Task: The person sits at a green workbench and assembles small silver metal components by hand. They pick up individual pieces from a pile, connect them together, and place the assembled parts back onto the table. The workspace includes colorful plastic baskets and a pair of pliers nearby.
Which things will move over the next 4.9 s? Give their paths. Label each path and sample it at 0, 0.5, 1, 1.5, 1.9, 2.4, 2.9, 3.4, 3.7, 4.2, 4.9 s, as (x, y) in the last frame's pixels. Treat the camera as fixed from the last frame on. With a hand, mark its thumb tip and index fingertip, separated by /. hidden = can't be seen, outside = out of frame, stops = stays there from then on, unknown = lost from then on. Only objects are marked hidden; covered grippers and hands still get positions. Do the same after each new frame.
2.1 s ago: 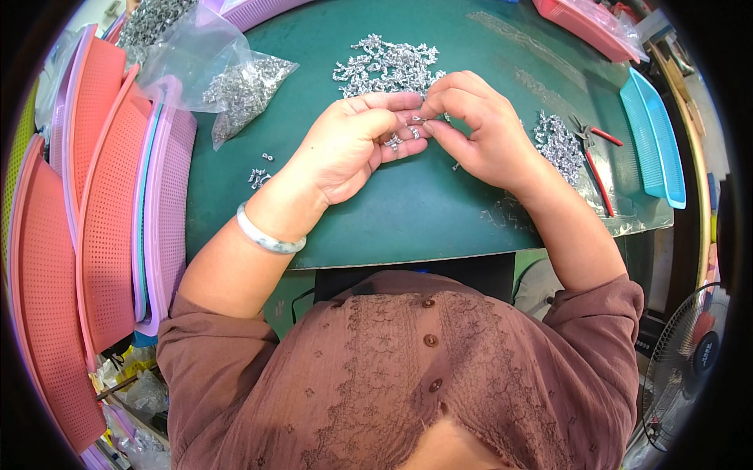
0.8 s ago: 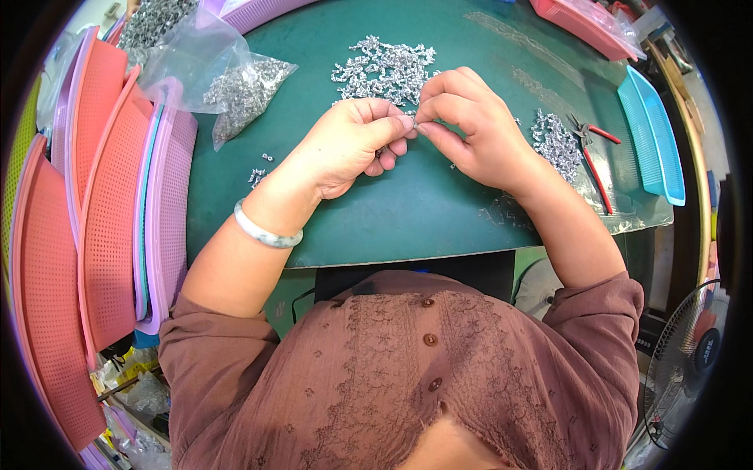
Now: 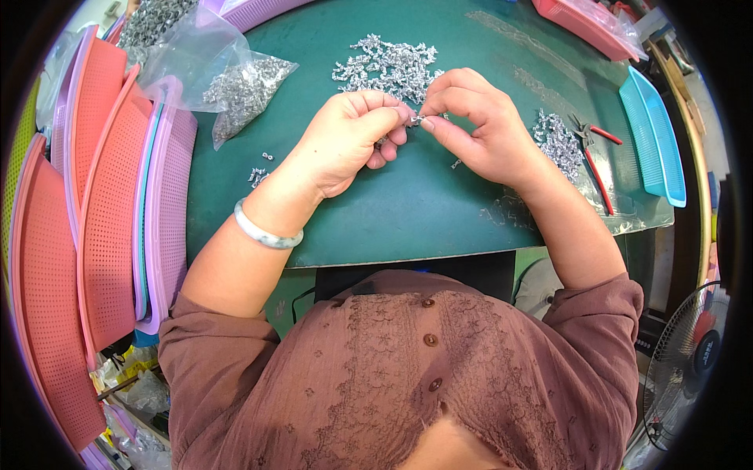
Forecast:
small silver metal piece: hidden (446, 115) (443, 113) (424, 119) (423, 120) (421, 117) hidden hidden hidden hidden hidden
small silver metal piece: hidden (428, 112) (428, 112) (428, 112) (428, 112) (428, 112) (428, 112) (427, 119) (419, 128) (423, 120) (420, 119)
left hand: (404, 108)/(412, 120) (411, 114)/(413, 124) (400, 121)/(410, 119) (416, 119)/(421, 129) (412, 116)/(419, 131) (410, 115)/(421, 132) (397, 101)/(407, 116) (410, 114)/(412, 125) (414, 118)/(414, 130) (414, 116)/(415, 127) (408, 109)/(416, 130)
right hand: (432, 124)/(435, 117) (462, 98)/(456, 89) (451, 114)/(450, 105) (435, 113)/(430, 112) (436, 118)/(430, 117) (434, 115)/(434, 118) (453, 117)/(447, 108) (439, 119)/(438, 115) (429, 125)/(430, 121) (434, 106)/(426, 112) (433, 118)/(426, 114)

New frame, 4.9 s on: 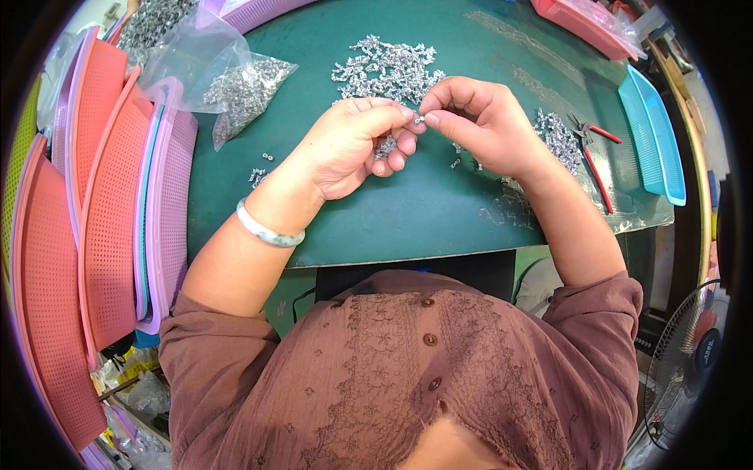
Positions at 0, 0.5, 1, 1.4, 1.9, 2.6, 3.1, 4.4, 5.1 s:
handful of small silver metal parts: (385, 146) (381, 141) (375, 123) (372, 132) (375, 134) hidden hidden hidden hidden
left hand: (408, 109)/(415, 129) (406, 111)/(408, 121) (380, 99)/(394, 94) (390, 104)/(401, 107) (395, 107)/(404, 112) (413, 124)/(413, 135) (413, 127)/(409, 132) (408, 121)/(407, 123) (411, 128)/(406, 134)
right hand: (432, 118)/(426, 114) (435, 107)/(426, 100) (436, 129)/(433, 120) (436, 127)/(437, 123) (433, 135)/(430, 124) (427, 125)/(419, 117) (427, 122)/(412, 100) (422, 126)/(423, 116) (424, 129)/(422, 128)

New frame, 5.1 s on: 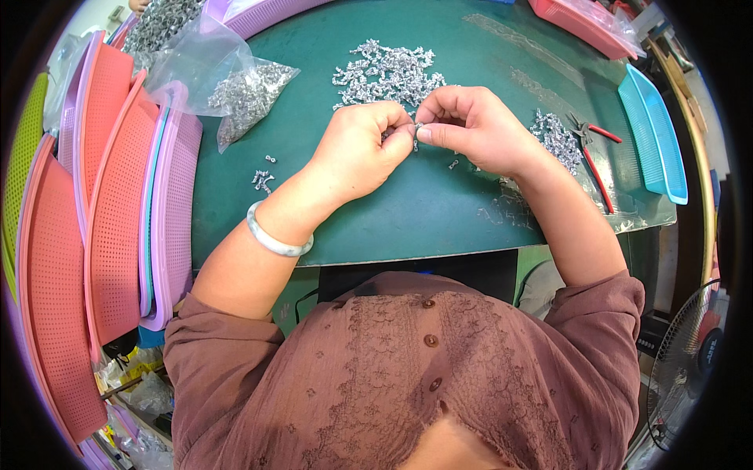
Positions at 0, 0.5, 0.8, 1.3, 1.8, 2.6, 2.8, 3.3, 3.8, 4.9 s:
small silver metal piece: (418, 126) (415, 118) (417, 116) (418, 110) (418, 115) (418, 119) (417, 120) (415, 117) (420, 110) (414, 120)
left hand: (410, 130)/(406, 136) (413, 130)/(410, 140) (411, 119)/(413, 134) (411, 114)/(414, 126) (410, 124)/(409, 128) (412, 119)/(414, 127) (411, 118)/(413, 126) (405, 111)/(406, 126) (413, 111)/(420, 114) (412, 118)/(409, 127)
right hand: (422, 131)/(421, 130) (424, 122)/(423, 128) (431, 119)/(417, 113) (429, 117)/(422, 106) (428, 123)/(422, 111) (429, 126)/(427, 119) (431, 127)/(432, 120) (429, 124)/(421, 110) (431, 119)/(424, 106) (430, 122)/(424, 115)

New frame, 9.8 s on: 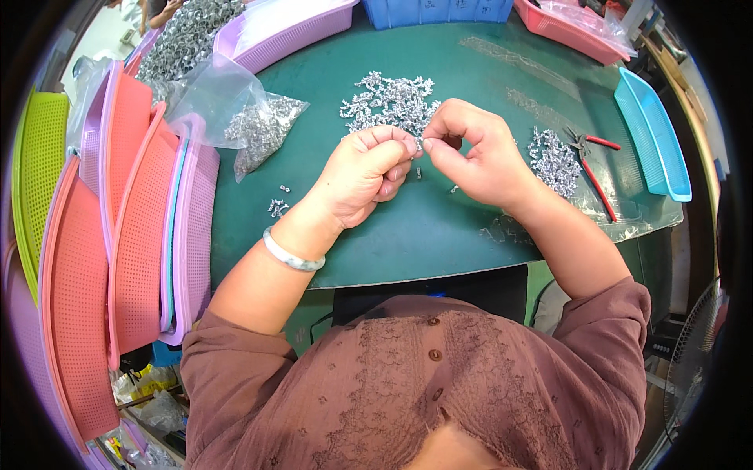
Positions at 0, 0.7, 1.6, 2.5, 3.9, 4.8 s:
right hand: (433, 142)/(436, 143) (436, 147)/(440, 145) (432, 143)/(436, 141) (427, 140)/(422, 136) (428, 147)/(420, 147) (426, 142)/(423, 137)

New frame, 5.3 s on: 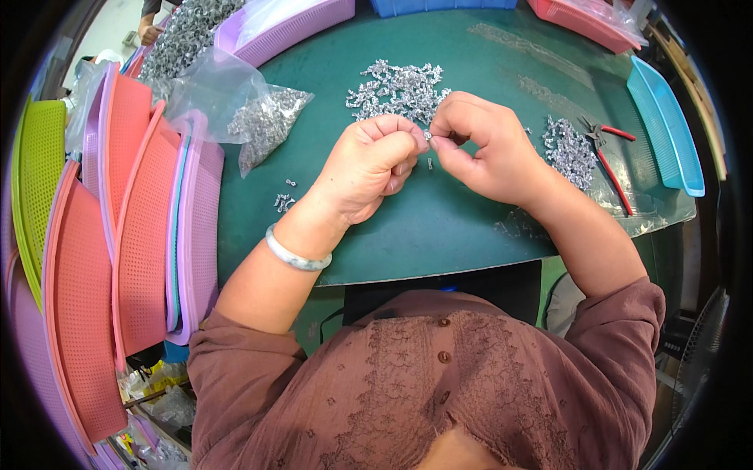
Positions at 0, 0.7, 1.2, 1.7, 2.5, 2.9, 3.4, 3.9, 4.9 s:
small silver metal piece: (427, 136) (426, 202) (426, 202) (435, 228) stops
small silver metal piece: (429, 163) (429, 163) (429, 163) (430, 166) (420, 134) (422, 134) (420, 133) (418, 131) hidden
left hand: (418, 134)/(421, 142) (407, 144)/(408, 156) (407, 149)/(409, 159) (418, 223)/(430, 220) (417, 137)/(419, 142) (419, 136)/(422, 140) (413, 134)/(417, 136) (410, 128)/(415, 141) (392, 113)/(396, 125)
right hand: (441, 143)/(443, 136) (464, 169)/(461, 162) (530, 177)/(531, 171) (444, 161)/(435, 156) (434, 133)/(421, 123) (433, 135)/(426, 134) (432, 135)/(422, 131) (431, 129)/(423, 129) (434, 131)/(430, 125)

